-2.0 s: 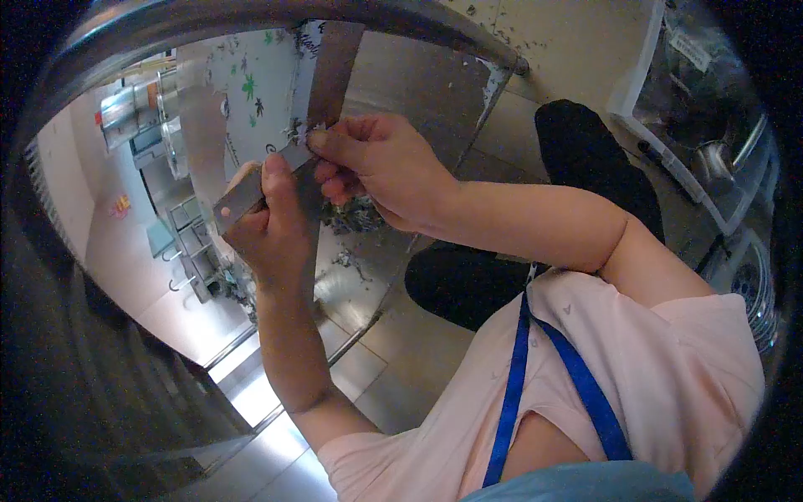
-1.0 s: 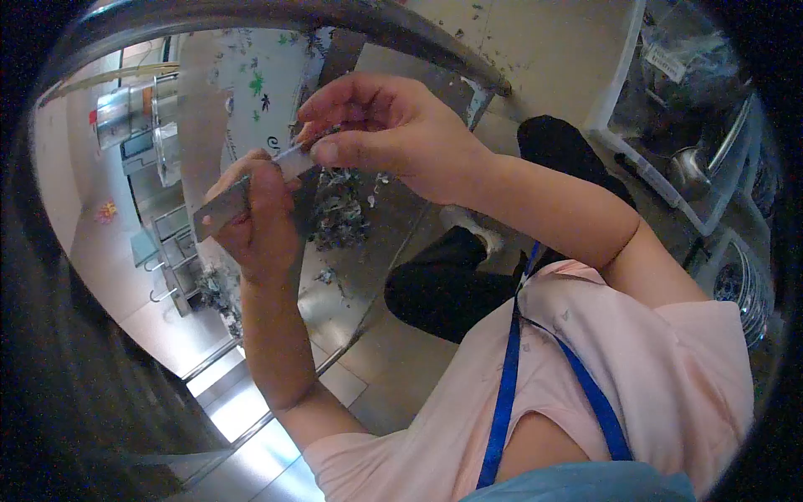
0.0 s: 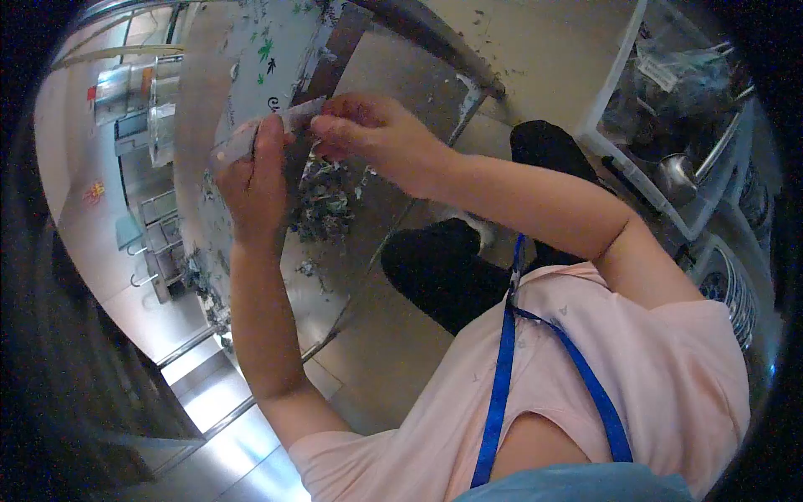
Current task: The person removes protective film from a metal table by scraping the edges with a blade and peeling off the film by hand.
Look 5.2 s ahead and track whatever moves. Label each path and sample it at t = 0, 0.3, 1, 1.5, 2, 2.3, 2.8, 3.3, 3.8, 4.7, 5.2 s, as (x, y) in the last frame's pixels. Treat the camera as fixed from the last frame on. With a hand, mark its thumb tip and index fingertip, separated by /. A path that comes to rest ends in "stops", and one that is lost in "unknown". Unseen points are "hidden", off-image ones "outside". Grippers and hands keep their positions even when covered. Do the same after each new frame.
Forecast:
silver snap-off knife blade: (269, 129) (270, 124) (267, 105) (277, 88) (271, 130) (277, 84) (275, 87) (280, 77) (287, 55) (281, 67) (284, 83)
left hand: (268, 122)/(281, 140) (278, 113)/(281, 139) (284, 87)/(292, 111) (302, 69)/(300, 96) (279, 121)/(289, 147) (294, 74)/(296, 100) (298, 66)/(305, 95) (295, 68)/(304, 91) (313, 41)/(314, 68) (293, 55)/(304, 83) (301, 65)/(311, 91)
right hand: (321, 123)/(318, 128) (316, 108)/(307, 128) (316, 83)/(312, 110) (328, 72)/(323, 99) (312, 108)/(309, 133) (328, 71)/(323, 96) (330, 67)/(323, 94) (333, 58)/(324, 84) (343, 37)/(337, 64) (334, 49)/(331, 78) (336, 65)/(333, 90)

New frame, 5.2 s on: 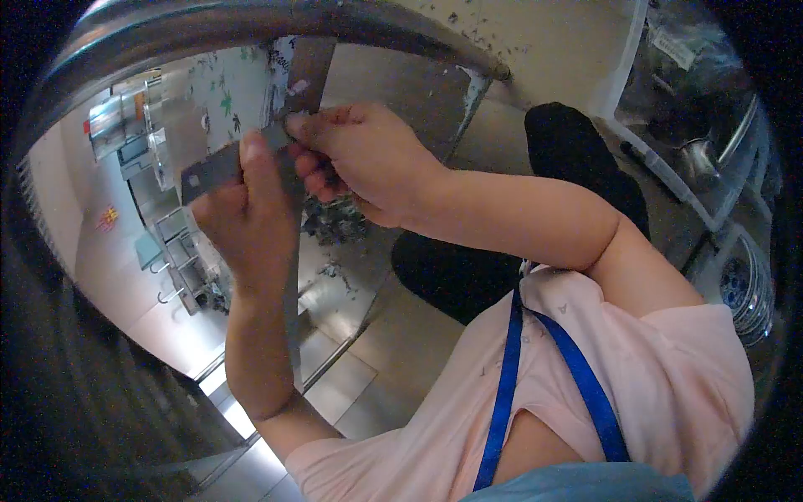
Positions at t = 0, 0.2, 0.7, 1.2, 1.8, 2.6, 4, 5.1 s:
silver snap-off knife blade: (238, 158) (240, 151) (235, 153) (236, 136) (225, 144) (234, 157) (221, 132) (231, 127)
left hand: (250, 134)/(273, 154) (257, 127)/(282, 148) (249, 125)/(272, 154) (247, 123)/(268, 154) (249, 120)/(278, 135) (238, 146)/(264, 161) (235, 110)/(255, 131) (237, 100)/(259, 125)
right hand: (292, 120)/(296, 150) (292, 112)/(295, 143) (288, 114)/(290, 142) (292, 106)/(297, 137) (280, 93)/(284, 129) (283, 115)/(287, 145) (275, 88)/(282, 119) (282, 78)/(289, 107)

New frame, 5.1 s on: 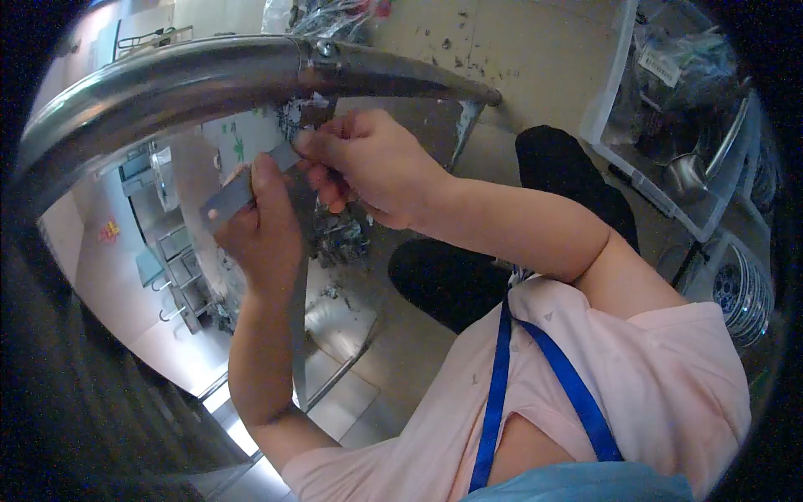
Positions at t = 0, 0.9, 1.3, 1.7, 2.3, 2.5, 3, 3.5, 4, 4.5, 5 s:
silver snap-off knife blade: (255, 181) (245, 176) (192, 189) (172, 193) (191, 181) (198, 177) (259, 165) (252, 164) (247, 154) (248, 159) (254, 158)
left hand: (259, 156)/(279, 178) (237, 171)/(258, 195) (192, 186)/(212, 203) (163, 196)/(188, 210) (158, 207)/(182, 197) (189, 171)/(214, 185) (256, 164)/(293, 187) (270, 152)/(288, 180) (262, 135)/(285, 158) (269, 139)/(285, 152) (275, 133)/(297, 154)
right hand: (300, 138)/(307, 164) (297, 176)/(299, 174) (290, 112)/(296, 74) (278, 137)/(266, 121) (107, 314)/(106, 301) (76, 273)/(73, 248) (344, 153)/(349, 132) (320, 125)/(321, 130) (311, 103)/(313, 111) (312, 109)/(317, 117) (318, 115)/(338, 115)

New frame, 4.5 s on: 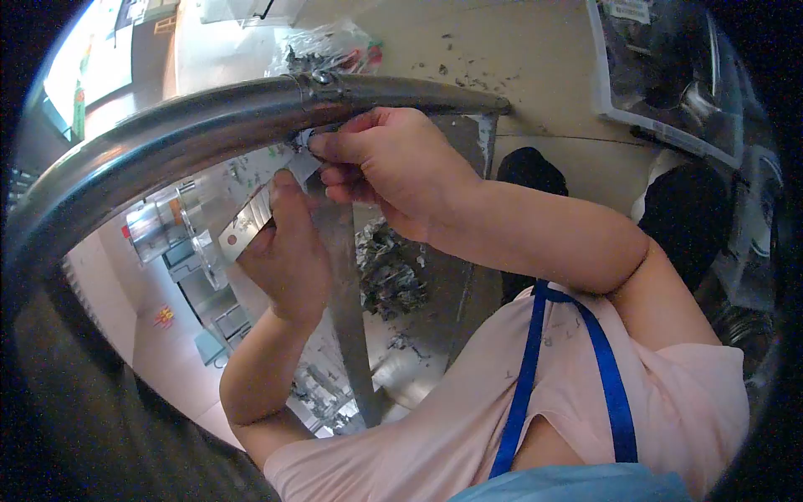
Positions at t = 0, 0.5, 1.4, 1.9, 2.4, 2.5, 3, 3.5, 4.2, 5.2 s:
silver snap-off knife blade: (270, 201) (275, 197) (275, 177) (272, 187) (266, 201) (270, 196) (437, 74) (353, 114) (341, 138) (334, 144)
left hand: (286, 180)/(305, 190) (290, 171)/(315, 188) (293, 164)/(314, 195) (285, 171)/(304, 197) (277, 176)/(312, 203) (289, 175)/(322, 200) (311, 201)/(276, 163) (314, 143)/(308, 137) (275, 251)/(275, 250) (284, 240)/(287, 228)
right hand: (317, 141)/(324, 149) (325, 146)/(343, 143) (330, 133)/(351, 134) (316, 128)/(343, 125) (325, 160)/(323, 182) (319, 163)/(315, 186) (489, 22)/(466, 16) (370, 114)/(370, 108) (346, 133)/(353, 124) (358, 165)/(353, 164)

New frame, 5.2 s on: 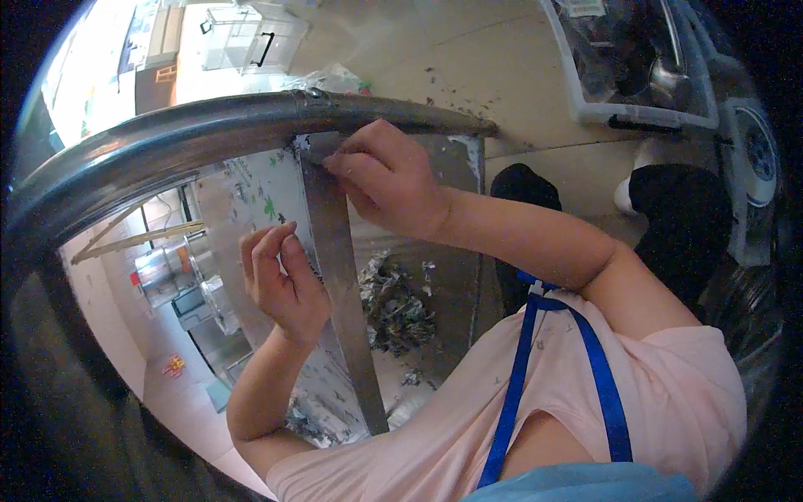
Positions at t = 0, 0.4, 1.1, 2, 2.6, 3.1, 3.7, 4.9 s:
silver snap-off knife blade: (324, 151) (325, 149) (331, 161) (334, 165) (331, 162) (329, 156) (330, 155) (394, 87)
left hand: (284, 236)/(287, 226) (288, 236)/(287, 226) (324, 207)/(331, 192) (315, 185)/(307, 170) (316, 169)/(312, 159) (315, 163)/(314, 148) (314, 170)/(311, 163) (302, 152)/(298, 146)
right hand: (345, 169)/(340, 164) (345, 177)/(339, 169) (366, 209)/(363, 191) (361, 148)/(366, 162) (359, 148)/(362, 160) (358, 137)/(362, 151) (356, 136)/(358, 149) (430, 60)/(437, 79)

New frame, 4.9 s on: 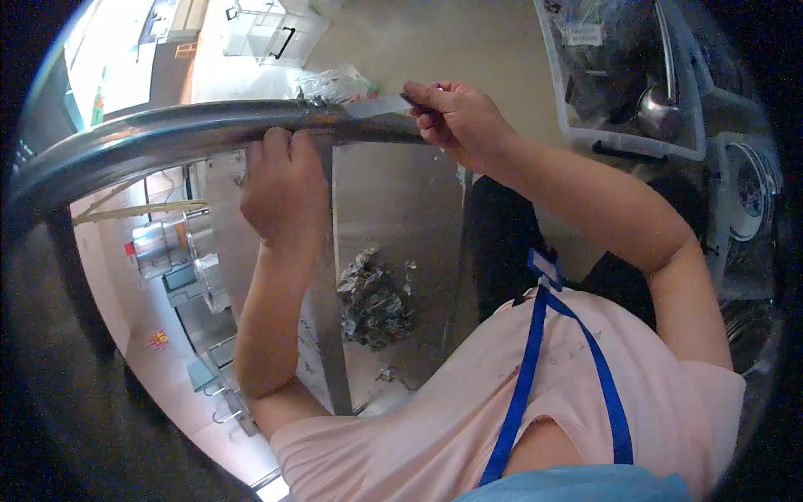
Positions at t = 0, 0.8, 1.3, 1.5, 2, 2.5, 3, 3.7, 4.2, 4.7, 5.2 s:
silver snap-off knife blade: (380, 105) (321, 156) (324, 155) (325, 156) (331, 157) (329, 153) (335, 142) (268, 203) (223, 303) (235, 256) (223, 200)
left hand: (303, 150)/(302, 145) (313, 172)/(279, 144) (316, 159)/(280, 129) (317, 157)/(282, 128) (324, 159)/(287, 127) (320, 152)/(292, 124) (320, 149)/(292, 126) (203, 198)/(181, 188) (234, 264)/(211, 262) (193, 296)/(180, 286) (291, 299)/(271, 266)
right hand: (410, 86)/(416, 102) (348, 151)/(348, 159) (348, 150)/(351, 159) (348, 149)/(349, 158) (354, 149)/(356, 159) (352, 142)/(353, 154) (358, 126)/(359, 137) (286, 190)/(286, 179) (195, 307)/(224, 265) (228, 254)/(240, 237) (219, 203)/(222, 191)

